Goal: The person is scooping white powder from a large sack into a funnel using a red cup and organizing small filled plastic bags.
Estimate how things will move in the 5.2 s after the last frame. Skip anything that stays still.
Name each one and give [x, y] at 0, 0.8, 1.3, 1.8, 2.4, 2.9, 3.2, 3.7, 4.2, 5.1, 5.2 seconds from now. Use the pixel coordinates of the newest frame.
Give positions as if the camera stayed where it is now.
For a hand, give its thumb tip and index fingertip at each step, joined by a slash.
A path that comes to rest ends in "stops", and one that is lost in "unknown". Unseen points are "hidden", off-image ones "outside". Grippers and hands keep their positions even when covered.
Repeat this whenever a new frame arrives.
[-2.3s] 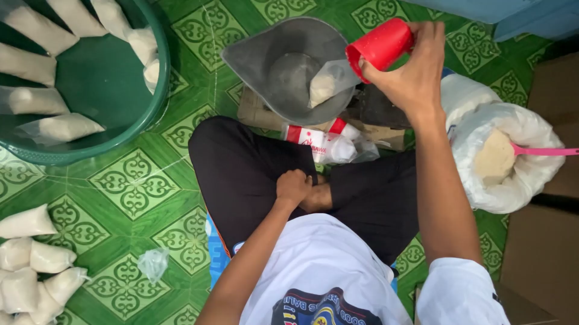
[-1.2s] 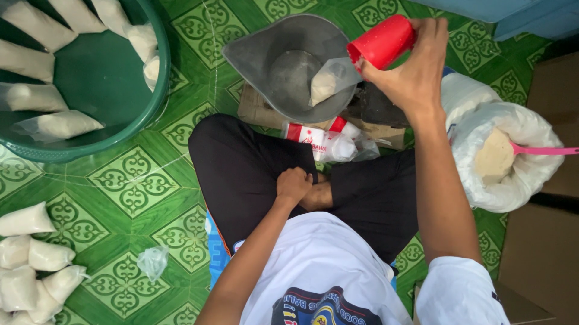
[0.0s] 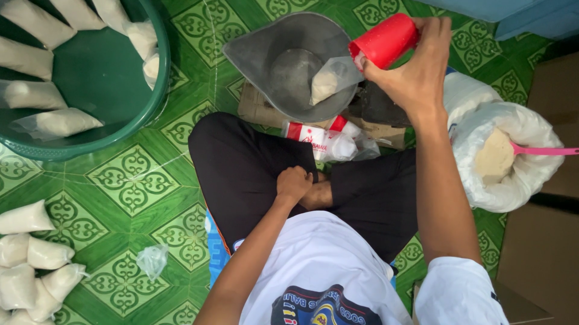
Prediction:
red plastic cup: [385, 43] [383, 42] [385, 42] [378, 43] [376, 43] [380, 42] [381, 41] [380, 41] [381, 40] [368, 41] [368, 41]
right hand: [366, 61]/[410, 28] [365, 60]/[408, 28] [367, 59]/[411, 27] [358, 63]/[404, 27] [357, 63]/[402, 26] [359, 59]/[405, 26] [365, 62]/[407, 23] [362, 61]/[406, 24] [365, 63]/[406, 25] [353, 66]/[391, 25] [353, 65]/[390, 25]

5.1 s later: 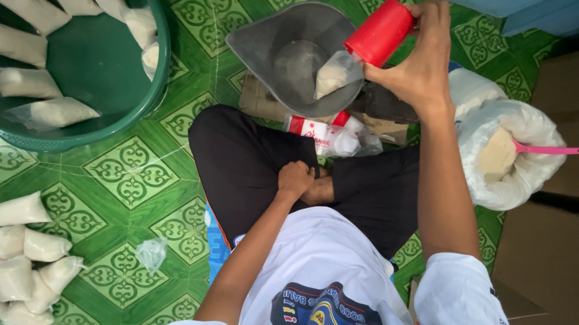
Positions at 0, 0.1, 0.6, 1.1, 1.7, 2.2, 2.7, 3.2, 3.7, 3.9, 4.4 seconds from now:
right hand: [362, 59]/[405, 16] [362, 59]/[404, 17] [360, 60]/[402, 16] [364, 57]/[405, 11] [369, 56]/[410, 13] [369, 57]/[412, 15] [371, 57]/[416, 16] [370, 57]/[419, 15] [371, 59]/[418, 19] [368, 59]/[416, 19] [364, 60]/[413, 18]

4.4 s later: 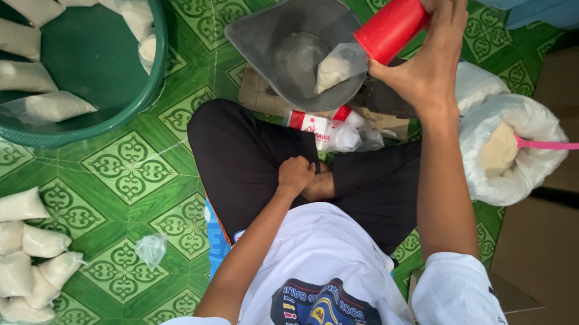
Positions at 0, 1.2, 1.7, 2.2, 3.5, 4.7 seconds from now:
red plastic cup: [390, 30] [472, 139] [511, 151] [491, 140] stops
left hand: [314, 165]/[307, 171] [311, 165]/[304, 171] [313, 162]/[302, 168] [314, 161]/[305, 174] [355, 101]/[352, 88] [341, 81]/[343, 71]
right hand: [367, 53]/[419, 9] [500, 140]/[492, 139] [506, 148]/[543, 150] [530, 161]/[530, 147] [388, 60]/[398, 36] [359, 49]/[361, 45]

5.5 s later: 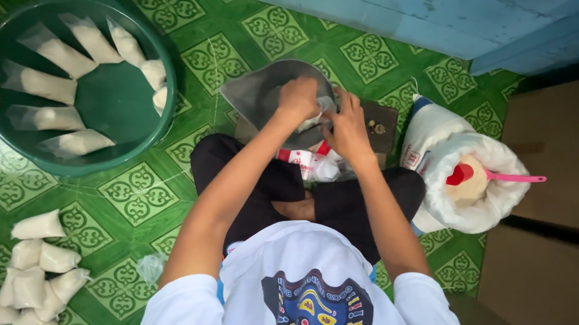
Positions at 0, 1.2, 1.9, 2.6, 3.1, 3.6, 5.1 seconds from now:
left hand: [315, 105]/[312, 97] [317, 116]/[300, 82] [323, 109]/[319, 93] [325, 80]/[326, 61] [264, 190]/[261, 175] [248, 198]/[232, 182] [250, 193]/[229, 178]
right hand: [324, 130]/[325, 117] [334, 101]/[336, 93] [324, 128]/[327, 119] [344, 128]/[349, 103] [432, 177]/[436, 171] [462, 181]/[486, 180] [480, 181]/[474, 189]

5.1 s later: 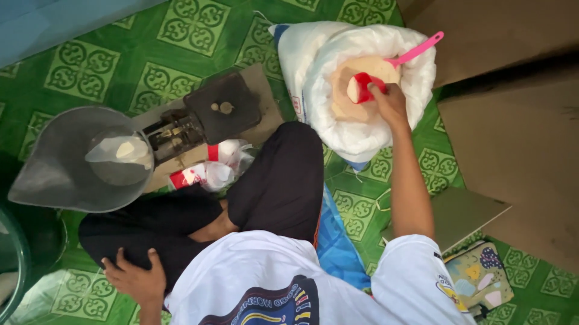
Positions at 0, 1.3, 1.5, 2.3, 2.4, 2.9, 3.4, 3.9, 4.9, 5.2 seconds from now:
red plastic cup: [366, 88] [184, 110] [142, 121] [97, 133] [97, 135] [101, 140] [95, 143] [101, 132] [87, 143] [86, 144]
left hand: [150, 250]/[120, 251] [97, 219]/[89, 232] [94, 221]/[88, 230] [94, 219]/[91, 225] stops
right hand: [372, 85]/[377, 94] [164, 119]/[188, 94] [130, 138]/[132, 105] [96, 165]/[74, 123] [98, 167]/[72, 124] [101, 172]/[74, 130] [95, 173]/[65, 134] [96, 159]/[78, 122] [89, 176]/[56, 135] [90, 177]/[55, 137]

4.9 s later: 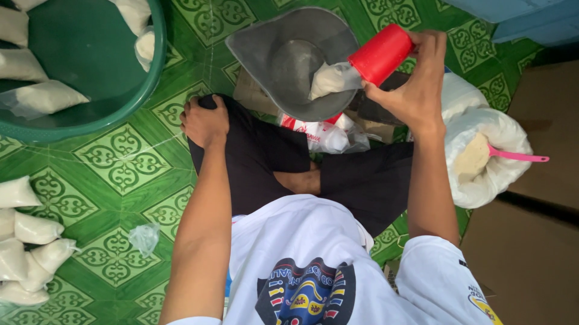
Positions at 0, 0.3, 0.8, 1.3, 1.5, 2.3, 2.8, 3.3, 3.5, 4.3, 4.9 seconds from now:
red plastic cup: [381, 55] [380, 55] [382, 55] [389, 56] [382, 58] [376, 59] [377, 58] [376, 58] [375, 59] [406, 73] [492, 142]
left hand: [215, 97]/[200, 100] [215, 97]/[198, 101] [215, 97]/[198, 99] [215, 97]/[199, 101] [214, 97]/[199, 101] [214, 97]/[201, 100] [215, 97]/[199, 100] [215, 97]/[199, 100] [215, 97]/[200, 100] [213, 98]/[197, 99] [199, 93]/[177, 100]
right hand: [365, 82]/[405, 39] [366, 83]/[405, 40] [371, 80]/[408, 39] [376, 80]/[414, 41] [367, 84]/[407, 45] [360, 85]/[402, 45] [361, 85]/[402, 43] [361, 86]/[402, 42] [360, 86]/[400, 42] [424, 72]/[426, 58] [499, 143]/[507, 142]

